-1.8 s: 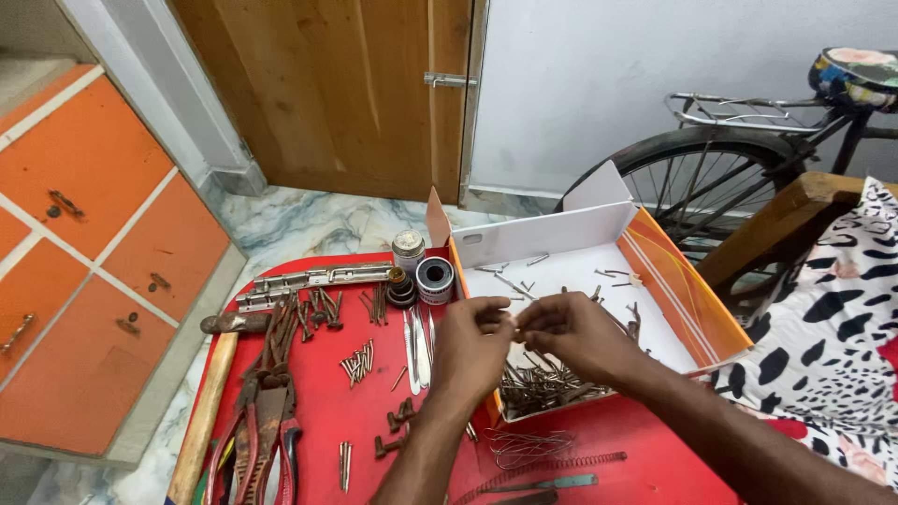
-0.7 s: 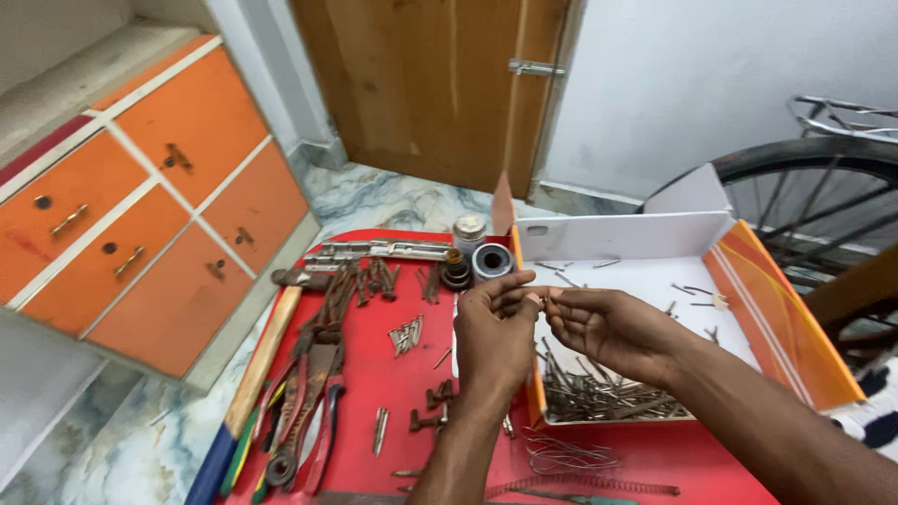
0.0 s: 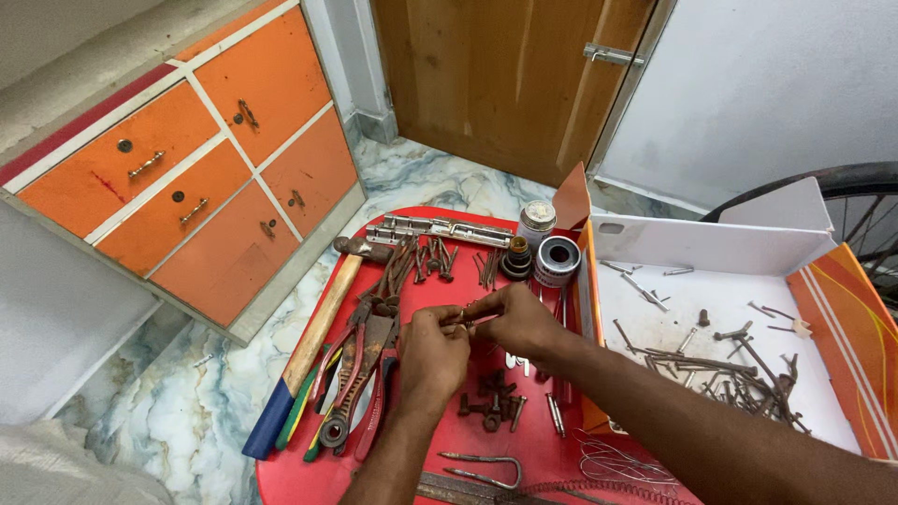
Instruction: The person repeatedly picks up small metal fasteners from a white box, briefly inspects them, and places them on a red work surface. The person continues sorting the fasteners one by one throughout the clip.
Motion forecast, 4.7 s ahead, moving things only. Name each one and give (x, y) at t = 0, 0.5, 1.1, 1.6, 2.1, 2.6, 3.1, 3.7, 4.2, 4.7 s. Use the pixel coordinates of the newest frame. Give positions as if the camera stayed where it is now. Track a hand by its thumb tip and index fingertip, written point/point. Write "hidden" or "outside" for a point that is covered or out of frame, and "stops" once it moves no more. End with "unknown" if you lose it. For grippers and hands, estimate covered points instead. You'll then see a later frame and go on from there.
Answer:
small metal screw: hidden hidden hidden hidden (674, 349) (654, 307) (483, 296) (474, 298) hidden hidden
left hand: (460, 330)/(455, 315) (604, 300)/(598, 282) (699, 342)/(687, 317) (670, 312)/(664, 298) (673, 313)/(665, 296) (650, 304)/(649, 288) (476, 288)/(477, 290) (473, 299)/(470, 294) (636, 287)/(623, 271) (659, 304)/(649, 288)
right hand: (475, 334)/(466, 316) (606, 317)/(596, 300) (720, 349)/(723, 327) (679, 379)/(658, 352) (688, 360)/(680, 347) (674, 310)/(657, 298) (486, 302)/(481, 309) (476, 313)/(478, 301) (635, 320)/(625, 298) (677, 361)/(665, 355)

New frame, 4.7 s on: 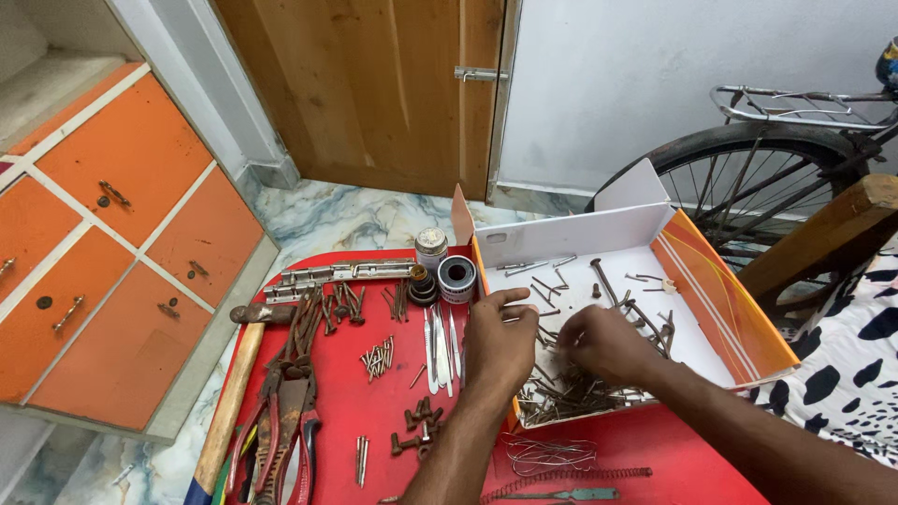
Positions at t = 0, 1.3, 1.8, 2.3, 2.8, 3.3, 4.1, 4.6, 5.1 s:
thin dark screw: hidden hidden hidden hidden (549, 295) (414, 329) hidden hidden hidden
left hand: (531, 311)/(524, 296) (390, 337)/(388, 331) (573, 312)/(565, 298) (542, 316)/(536, 301) (526, 308)/(529, 297) (404, 327)/(407, 317) (389, 347)/(390, 338) (567, 326)/(556, 311) (554, 322)/(539, 308)
right hand: (569, 352)/(560, 349) (410, 356)/(397, 340) (609, 381)/(595, 365) (562, 354)/(566, 346) (572, 296)/(556, 295) (423, 331)/(423, 343) (401, 365)/(405, 352) (532, 353)/(521, 332) (562, 343)/(562, 329)

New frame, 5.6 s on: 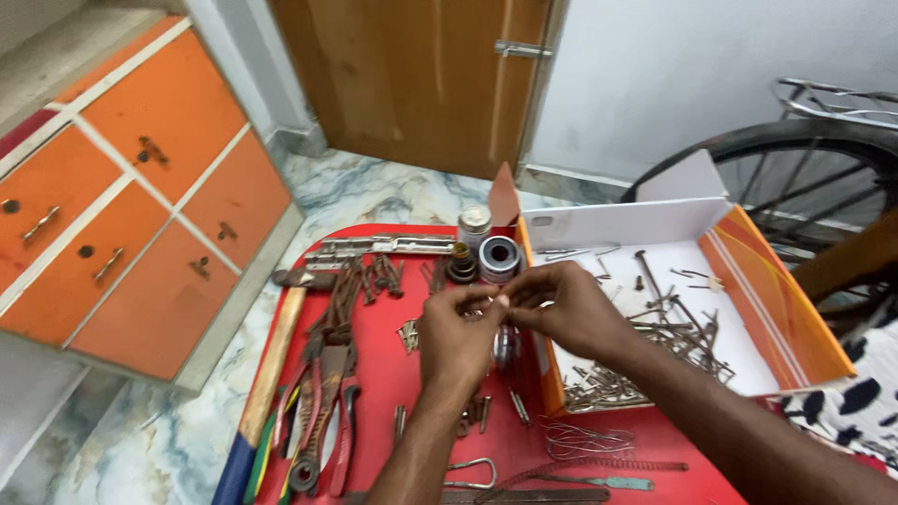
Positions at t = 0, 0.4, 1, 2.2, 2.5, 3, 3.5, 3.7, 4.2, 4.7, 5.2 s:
rusty nail: hidden hidden hidden (593, 281) (532, 264) (426, 283) hidden hidden hidden hidden hidden
shiny silver nail: hidden hidden hidden hidden hidden hidden hidden hidden (621, 302) (565, 282) hidden
left hand: (500, 300)/(493, 292) (436, 382)/(431, 390) (552, 290)/(541, 286) (579, 284)/(580, 276) (537, 293)/(531, 274) (422, 286)/(423, 290) (447, 266)/(443, 268) (513, 257)/(506, 258) (598, 290)/(604, 276) (528, 275)/(538, 270) (493, 375)/(485, 389)
right hand: (503, 311)/(502, 302) (458, 402)/(448, 395) (555, 309)/(546, 295) (609, 264)/(592, 268) (545, 247)/(533, 260) (431, 290)/(435, 292) (454, 280)/(454, 277) (508, 286)/(499, 273) (621, 315)/(609, 291) (564, 293)/(567, 273) (486, 393)/(492, 372)

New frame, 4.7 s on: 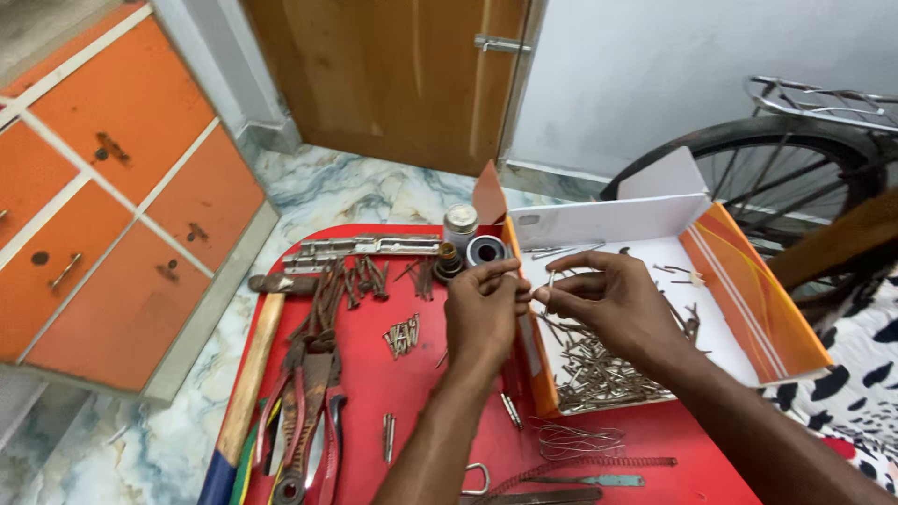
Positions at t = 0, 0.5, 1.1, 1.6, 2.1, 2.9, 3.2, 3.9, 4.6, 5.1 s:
rusty nail: hidden hidden hidden hidden hidden hidden hidden hidden (579, 268) (446, 282)
left hand: (511, 279)/(521, 273) (479, 381)/(470, 396) (551, 299)/(557, 298) (573, 317)/(574, 312) (514, 304)/(519, 303) (376, 287)/(371, 284) (408, 260)/(381, 263) (566, 284)/(551, 258) (578, 278)/(570, 260) (451, 284)/(441, 275)
right hand: (548, 296)/(550, 275) (472, 401)/(477, 379) (589, 336)/(575, 325) (586, 337)/(588, 331) (603, 321)/(607, 329) (402, 308)/(405, 312) (416, 279)/(422, 276) (545, 310)/(538, 294) (591, 263)/(573, 260) (452, 289)/(442, 281)

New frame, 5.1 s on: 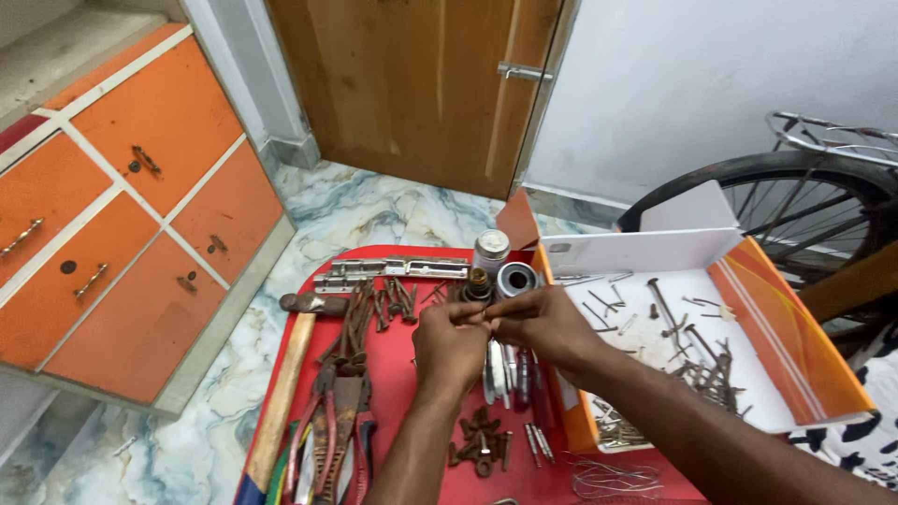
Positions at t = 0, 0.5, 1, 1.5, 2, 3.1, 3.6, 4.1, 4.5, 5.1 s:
rusty nail: hidden hidden hidden (611, 349) (557, 323) hidden hidden hidden hidden hidden
rusty nail: hidden hidden hidden hidden hidden hidden hidden (609, 328) (489, 314) hidden
left hand: (492, 321)/(481, 311) (469, 304)/(462, 297) (601, 348)/(598, 329) (617, 346)/(611, 328) (555, 319)/(552, 310) (545, 303)/(539, 293) (658, 363)/(635, 344) (602, 317)/(602, 306) (485, 314)/(479, 305) (438, 301)/(437, 295)
right hand: (494, 326)/(482, 317) (468, 327)/(458, 309) (618, 366)/(610, 344) (615, 364)/(608, 354) (575, 322)/(556, 315) (553, 322)/(542, 311) (657, 425)/(660, 422) (611, 320)/(601, 312) (495, 313)/(487, 305) (467, 314)/(459, 303)

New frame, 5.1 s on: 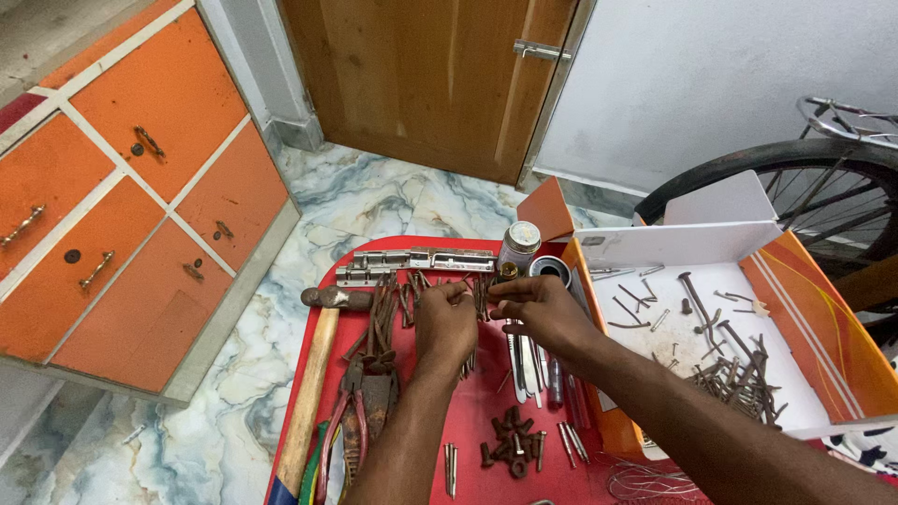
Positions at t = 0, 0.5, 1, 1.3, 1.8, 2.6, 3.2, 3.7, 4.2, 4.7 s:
rusty nail: hidden hidden hidden (697, 331) (591, 292) hidden hidden hidden hidden hidden
rusty nail: hidden hidden hidden hidden hidden hidden hidden (673, 320) (506, 314) (489, 289)
left hand: (471, 293)/(467, 287) (640, 311)/(627, 296) (714, 355)/(685, 334) (692, 325)/(677, 312) (593, 300)/(581, 281) (501, 298)/(495, 292) (708, 349)/(698, 338) (666, 324)/(666, 316) (503, 309)/(506, 317) (483, 291)/(486, 295)
right hand: (502, 308)/(491, 296) (646, 318)/(632, 302) (684, 384)/(681, 374) (711, 319)/(691, 313) (617, 301)/(594, 278) (534, 301)/(522, 287) (666, 415)/(664, 400) (686, 319)/(656, 322) (512, 327)/(502, 315) (511, 312)/(496, 288)

